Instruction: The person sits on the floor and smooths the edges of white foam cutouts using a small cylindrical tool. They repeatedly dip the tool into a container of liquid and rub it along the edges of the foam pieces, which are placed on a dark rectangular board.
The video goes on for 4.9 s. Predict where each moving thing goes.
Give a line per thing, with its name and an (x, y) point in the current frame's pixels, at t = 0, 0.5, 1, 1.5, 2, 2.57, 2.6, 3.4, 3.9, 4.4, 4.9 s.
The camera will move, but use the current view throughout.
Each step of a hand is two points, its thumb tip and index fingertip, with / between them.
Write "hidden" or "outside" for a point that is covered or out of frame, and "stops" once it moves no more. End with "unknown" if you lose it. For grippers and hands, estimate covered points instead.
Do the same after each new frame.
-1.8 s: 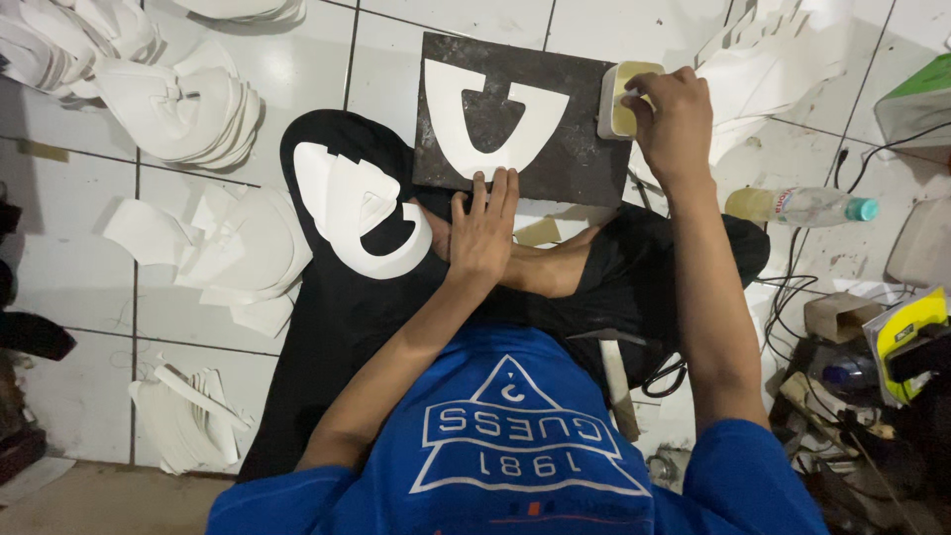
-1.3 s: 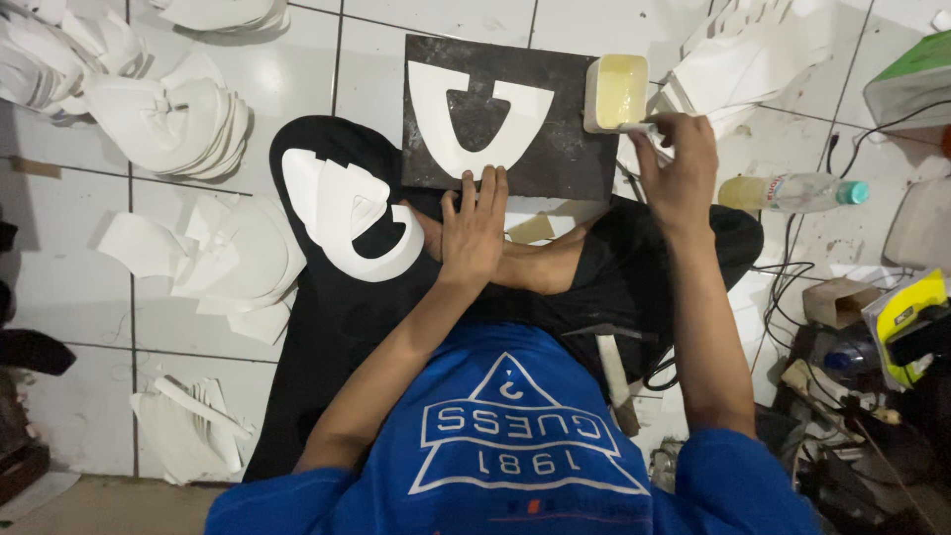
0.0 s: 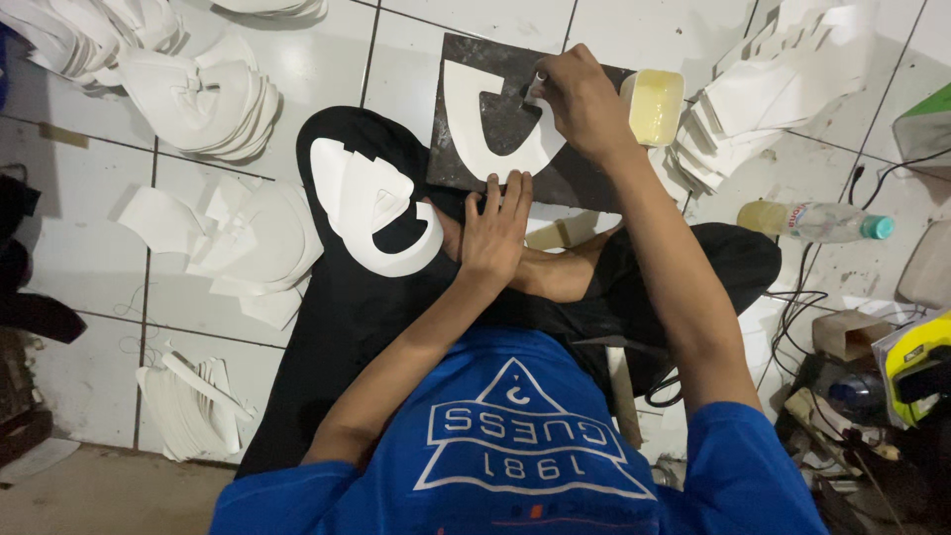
small white cylindrical applicator tool: (535, 89) (552, 108) (526, 157) (481, 140) (546, 128) (534, 92) (530, 88) (484, 140) (533, 147) (558, 105) (521, 73)
right hand: (541, 86)/(544, 87) (555, 113)/(553, 106) (528, 153)/(523, 140) (481, 139)/(481, 133) (554, 126)/(549, 118) (538, 88)/(537, 81) (535, 86)/(532, 76) (490, 134)/(488, 139) (536, 147)/(536, 135) (561, 104)/(562, 98) (529, 71)/(530, 61)

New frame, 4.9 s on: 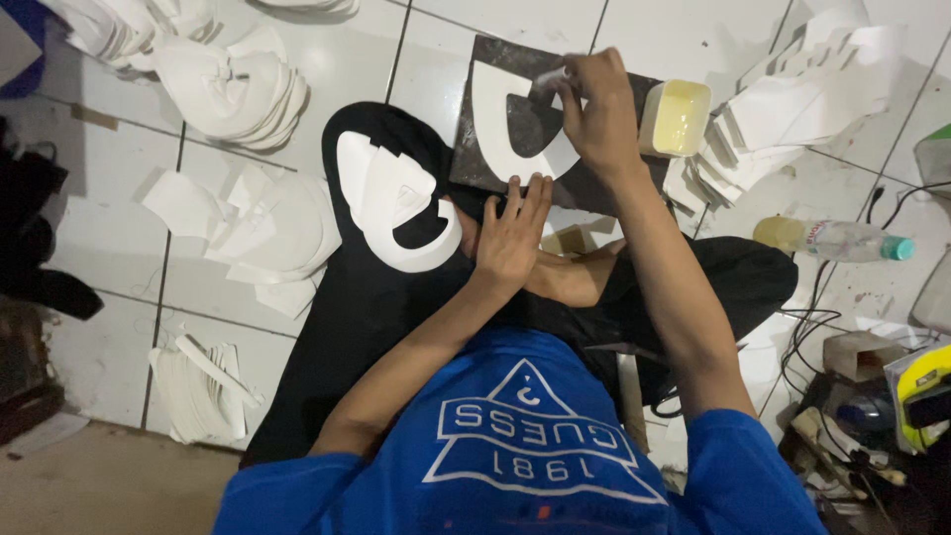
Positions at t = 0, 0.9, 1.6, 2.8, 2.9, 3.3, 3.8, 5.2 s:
small white cylindrical applicator tool: (551, 79) (501, 111) (528, 134) (544, 163) (560, 158) (585, 114) (599, 77) (756, 235)
white U-shaped foam cutout: (529, 126) (529, 127) (531, 128) (531, 132) (532, 132) (530, 133) (532, 130) (534, 71)
left hand: (538, 216)/(547, 179) (532, 219)/(545, 183) (536, 226)/(548, 185) (527, 218)/(546, 184) (530, 227)/(551, 182) (533, 219)/(546, 180) (533, 222)/(549, 180) (517, 63)/(502, 50)
right hand: (559, 77)/(561, 67) (510, 108)/(507, 108) (530, 134)/(530, 127) (547, 165)/(545, 151) (568, 160)/(567, 147) (588, 111)/(589, 112) (613, 93)/(604, 69) (753, 240)/(762, 242)

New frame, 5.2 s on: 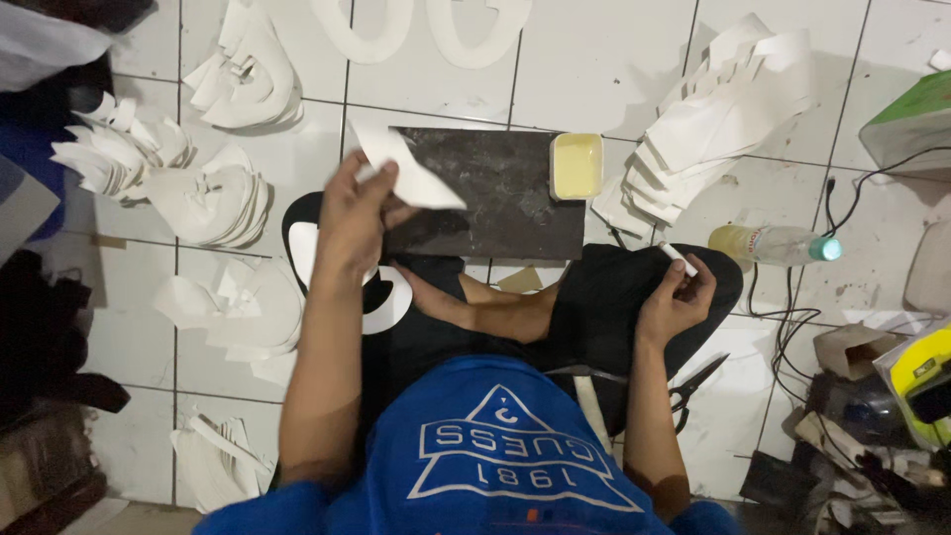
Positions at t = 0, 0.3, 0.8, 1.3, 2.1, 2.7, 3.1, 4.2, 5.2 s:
small white cylindrical applicator tool: (679, 259) (679, 253) (681, 247) (684, 254) (556, 221) (548, 232) stops
white U-shaped foam cutout: (404, 168) outside (593, 62) (586, 72) stops
white U-shaped foam cutout: (377, 297) (377, 297) (377, 297) (377, 297) (377, 297) (377, 297) (377, 297) (412, 294) (443, 208)
left hand: (393, 162)/(387, 149) outside (563, 82)/(555, 78) (527, 59)/(522, 65) (457, 256)/(460, 279) (534, 314)/(544, 292) (509, 305)/(508, 295) (397, 286)/(391, 263) (417, 239)/(407, 248)
right hand: (680, 262)/(690, 262) (684, 258)/(690, 254) (686, 253)/(689, 250) (684, 259)/(696, 257) (563, 231)/(574, 221) (555, 291)/(547, 280) (507, 364)/(504, 307) (472, 305)/(446, 333) (559, 239)/(575, 233)

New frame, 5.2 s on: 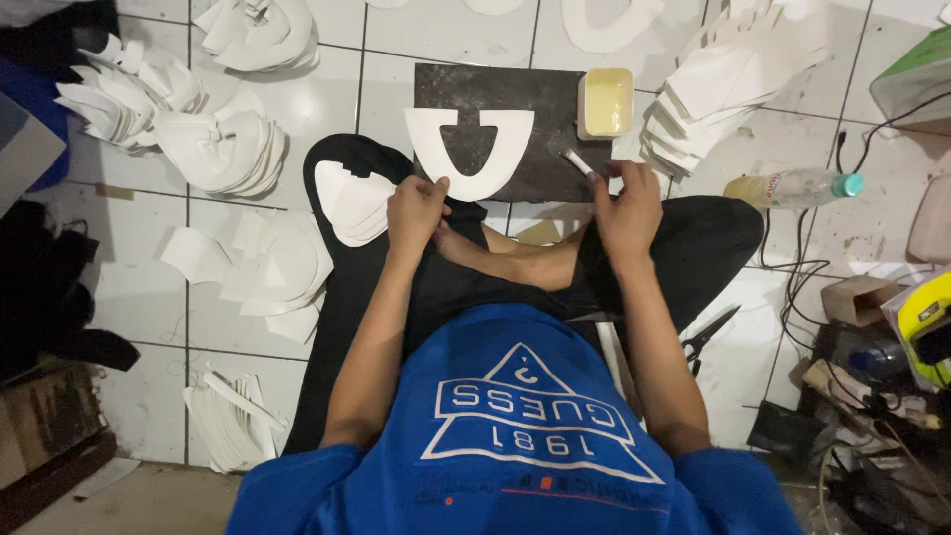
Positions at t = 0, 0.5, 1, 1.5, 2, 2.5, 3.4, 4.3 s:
small white cylindrical applicator tool: (580, 163) (612, 153) (620, 96) (636, 98) (631, 124) (633, 130) (473, 127) (467, 127)
left hand: (446, 179)/(434, 192) (496, 211)/(491, 171) (485, 200)/(492, 170) (514, 204)/(513, 180) (463, 172)/(448, 137) (469, 185)/(449, 140) (468, 184)/(443, 142) (468, 184)/(439, 143)
right hand: (592, 175)/(608, 168) (619, 170)/(630, 155) (615, 97)/(619, 92) (626, 103)/(639, 95) (623, 120)/(641, 118) (629, 127)/(645, 129) (469, 129)/(476, 117) (462, 129)/(467, 121)

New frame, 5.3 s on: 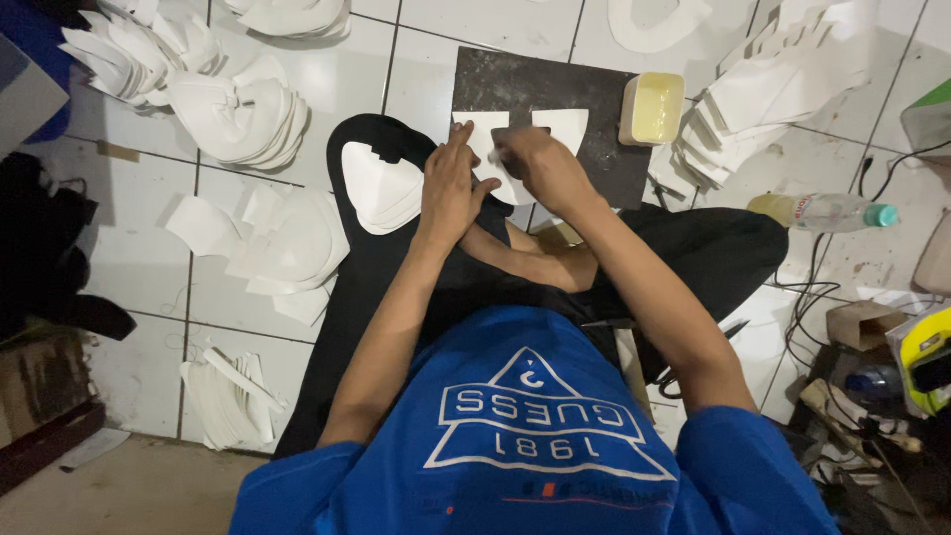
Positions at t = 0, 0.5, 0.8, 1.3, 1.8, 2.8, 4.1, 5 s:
small white cylindrical applicator tool: (504, 150) (510, 165) (506, 176) (637, 116) (668, 105) (652, 145) (550, 116) (562, 138)
left hand: (503, 184)/(478, 167) (507, 185)/(479, 164) (504, 185)/(480, 161) (497, 178)/(475, 129) (500, 177)/(480, 168) (500, 179)/(478, 167) (498, 182)/(477, 138) (504, 184)/(480, 168)
right hand: (511, 151)/(500, 144) (523, 163)/(520, 166) (520, 174)/(512, 172) (661, 144)/(647, 122) (664, 106)/(674, 94) (657, 149)/(663, 133) (554, 117)/(556, 114) (573, 141)/(562, 129)

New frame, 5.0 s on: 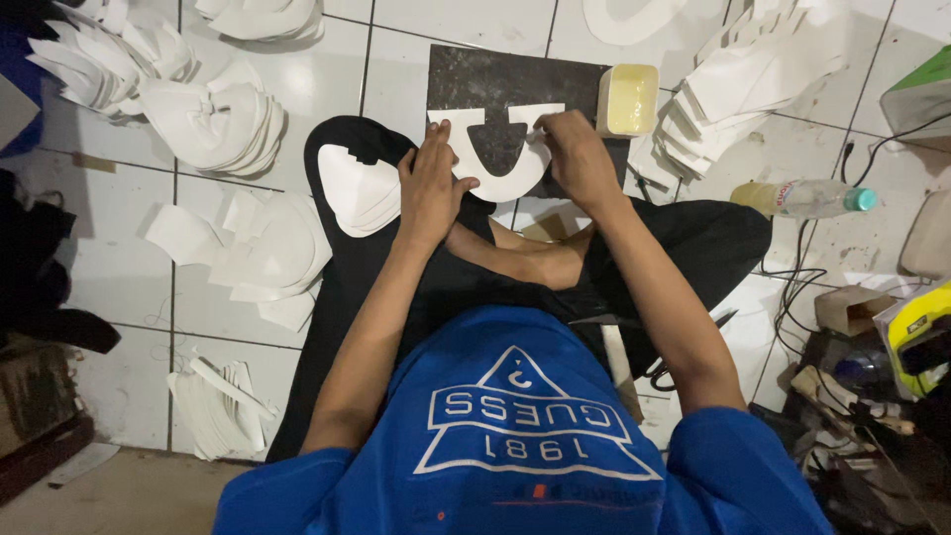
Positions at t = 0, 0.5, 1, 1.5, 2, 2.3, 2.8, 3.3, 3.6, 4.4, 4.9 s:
small white cylindrical applicator tool: (536, 134) (633, 92) (643, 131) (569, 146) (531, 167) (506, 179) (517, 178) (524, 168) (513, 180) (531, 158) (532, 143)
left hand: (481, 182)/(457, 167) (478, 177)/(450, 130) (481, 180)/(458, 167) stops
right hand: (547, 137)/(535, 125) (644, 95)/(640, 76) (638, 134)/(647, 122) (570, 148)/(568, 135) (531, 167)/(526, 156) (507, 181)/(502, 168) (520, 180)/(515, 168) (533, 170)/(526, 159) (520, 178)/(513, 171) (538, 161)/(532, 150) (534, 149)/(528, 141)

